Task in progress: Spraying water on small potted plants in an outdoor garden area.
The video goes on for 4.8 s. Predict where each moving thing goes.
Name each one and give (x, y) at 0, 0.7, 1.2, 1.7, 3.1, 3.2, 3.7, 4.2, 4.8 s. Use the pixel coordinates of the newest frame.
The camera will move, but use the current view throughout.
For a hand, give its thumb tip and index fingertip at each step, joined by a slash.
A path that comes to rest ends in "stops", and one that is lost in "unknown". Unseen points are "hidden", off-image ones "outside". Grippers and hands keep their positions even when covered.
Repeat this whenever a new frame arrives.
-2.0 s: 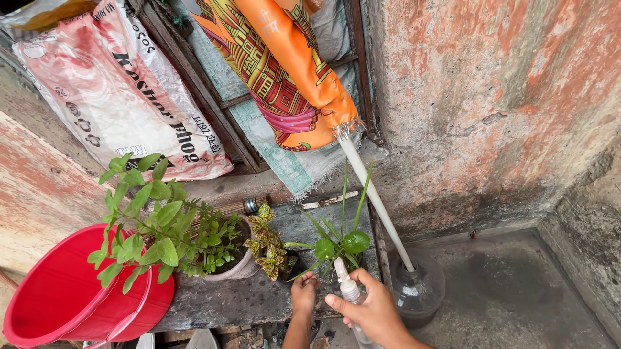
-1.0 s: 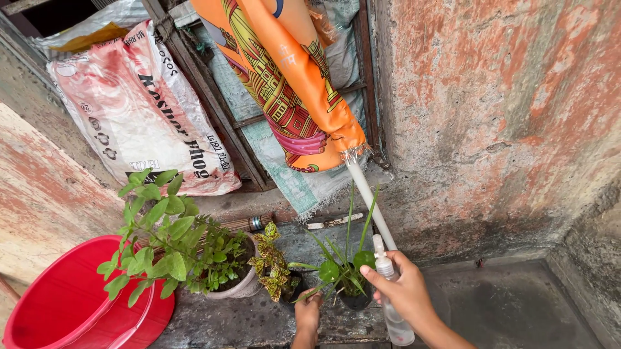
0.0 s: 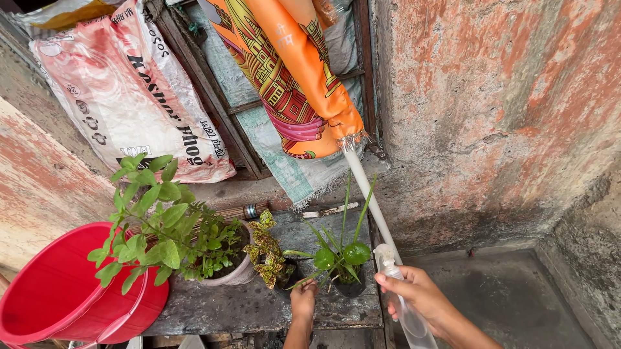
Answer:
clear plastic spray bottle: (404, 303) (394, 315) (397, 317) (361, 341) (271, 317) (267, 313) (253, 294) (239, 290) (217, 289)
left hand: (314, 284)/(313, 278) (314, 284)/(313, 281) (313, 287)/(312, 281) (340, 347)/(338, 314) (279, 348)/(285, 326) (274, 346)/(280, 324) (257, 325)/(266, 305) (248, 323)/(252, 294) (230, 321)/(231, 282)
right hand: (380, 276)/(384, 286) (373, 296)/(372, 300) (372, 298)/(372, 289) outside/(340, 319) (244, 307)/(261, 303) (239, 303)/(258, 293) (224, 282)/(246, 274) (209, 281)/(221, 264) (181, 287)/(188, 264)

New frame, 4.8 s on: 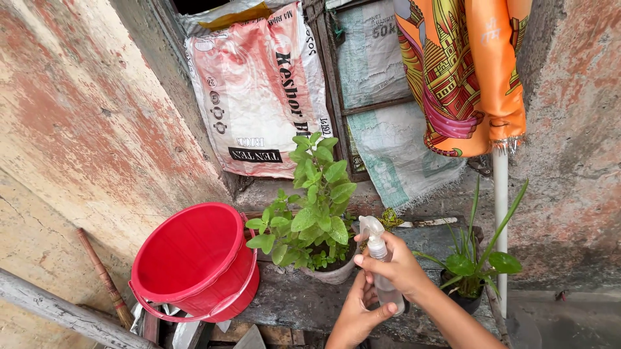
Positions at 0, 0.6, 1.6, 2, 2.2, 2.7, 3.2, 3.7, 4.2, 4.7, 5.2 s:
clear plastic spray bottle: (382, 269) (397, 252) (393, 276) (402, 294) (397, 296) (433, 345) outside (565, 327) (564, 296) (557, 286) (560, 276)
left hand: (396, 304)/(380, 268) (240, 258)/(218, 260) (233, 229)/(218, 217) (243, 252)/(229, 242) (257, 279)/(244, 274) (352, 345)/(349, 339) outside outside/(394, 346) (408, 345)/(402, 340) (414, 330)/(406, 327) (410, 326)/(401, 322)
right hand: (359, 260)/(356, 240) (365, 236)/(367, 230) (361, 259)/(365, 252) (372, 278)/(374, 264) (372, 279)/(376, 275) (407, 346)/(407, 317) (520, 339)/(513, 320) (536, 312)/(523, 303) (541, 295)/(533, 292) (534, 284)/(527, 283) (538, 274)/(531, 273)

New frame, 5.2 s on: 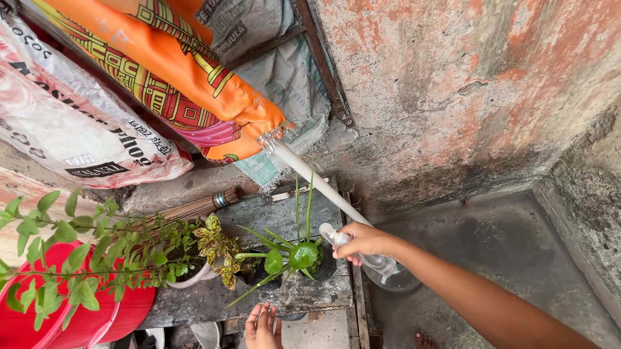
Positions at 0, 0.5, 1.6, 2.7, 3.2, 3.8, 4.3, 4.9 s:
clear plastic spray bottle: (359, 250) (360, 248) (355, 254) (351, 305) (328, 322) (302, 338) (286, 331) outside
left hand: (263, 310)/(259, 307) (265, 311)/(260, 307) (273, 297)/(268, 293) (242, 310)/(239, 305) (234, 318)/(232, 311) (232, 329)/(231, 323) (234, 337)/(232, 332) (239, 344)/(238, 337)
right hand: (336, 256)/(337, 252) (337, 254)/(336, 246) (326, 252)/(328, 238) (318, 301)/(320, 278) (296, 320)/(302, 299) (271, 348)/(279, 323) (254, 325)/(265, 304) outside/(240, 325)

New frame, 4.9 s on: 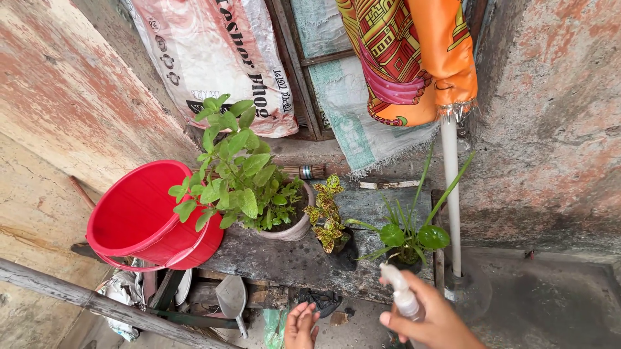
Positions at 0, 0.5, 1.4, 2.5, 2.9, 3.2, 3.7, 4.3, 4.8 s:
clear plastic spray bottle: (413, 314) (364, 296) (313, 281) (292, 263) (296, 263) (296, 269) (298, 278) (311, 288) (333, 257)
left hand: (306, 311)/(304, 305) (300, 286)/(300, 279) (326, 287)/(313, 243) (309, 236)/(308, 240) (314, 236)/(311, 240) (314, 242)/(309, 249) (316, 252)/(309, 260) (329, 265)/(326, 266) (346, 227)/(342, 213)
right hand: (383, 319)/(378, 279) (334, 280)/(344, 270) (314, 260)/(314, 240) (467, 191)/(441, 190) (394, 216)/(393, 207) (400, 216)/(408, 199) (431, 219)/(436, 205) (442, 221)/(445, 208) (370, 279)/(365, 230)

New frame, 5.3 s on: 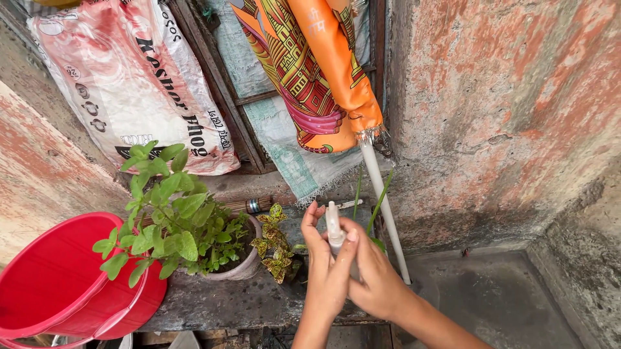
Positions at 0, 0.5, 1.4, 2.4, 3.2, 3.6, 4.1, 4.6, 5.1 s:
clear plastic spray bottle: (338, 248) (426, 245) (418, 280) (411, 265) (412, 265) (411, 259) (406, 246) (399, 244) (422, 252)
small black pot with long- and round-leaved green plant: (365, 242) (365, 242) (365, 242) (365, 242) (365, 242) (365, 242) (365, 242) (365, 242) (365, 257)
left hand: (354, 232)/(316, 204) (340, 259)/(319, 241) (302, 289)/(317, 282) (300, 281)/(313, 270) (301, 286)/(309, 277) (303, 286)/(313, 280) (301, 288)/(314, 282) (311, 292)/(318, 288) (381, 281)/(343, 287)
right hand: (336, 267)/(338, 221) (414, 228)/(411, 216) (393, 268)/(391, 264) (382, 262)/(388, 259) (385, 265)/(391, 261) (385, 261)/(389, 256) (383, 253)/(386, 248) (378, 252)/(381, 245) (393, 248)/(396, 243)

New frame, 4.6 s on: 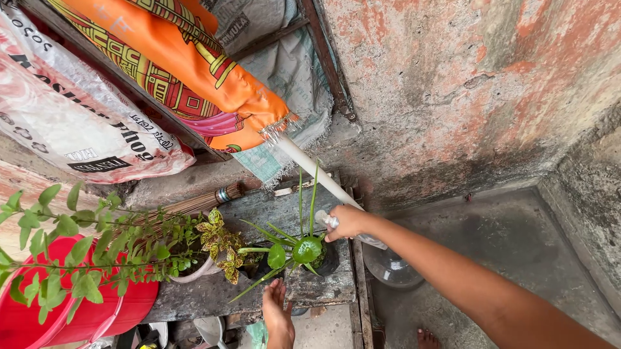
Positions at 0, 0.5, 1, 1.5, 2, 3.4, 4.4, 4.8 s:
clear plastic spray bottle: (351, 229) (371, 237) (373, 246) (361, 261) (351, 257) (353, 270) (355, 278) (356, 281)
small black pot with long- and round-leaved green plant: (309, 251) (312, 250) (308, 252) (301, 256) (296, 255) (298, 261) (300, 256) (300, 256)
left hand: (266, 287)/(277, 278) (344, 262)/(309, 270) (334, 267)/(298, 263) (322, 271)/(294, 271) (323, 264)/(290, 260) (324, 274)/(295, 263) stops
right hand: (327, 242)/(333, 232) (340, 238)/(346, 230) (343, 247)/(347, 239) (332, 261)/(334, 252) (323, 257)/(329, 249) (326, 266)/(333, 260) (326, 272)/(335, 269) (327, 274)/(335, 272)

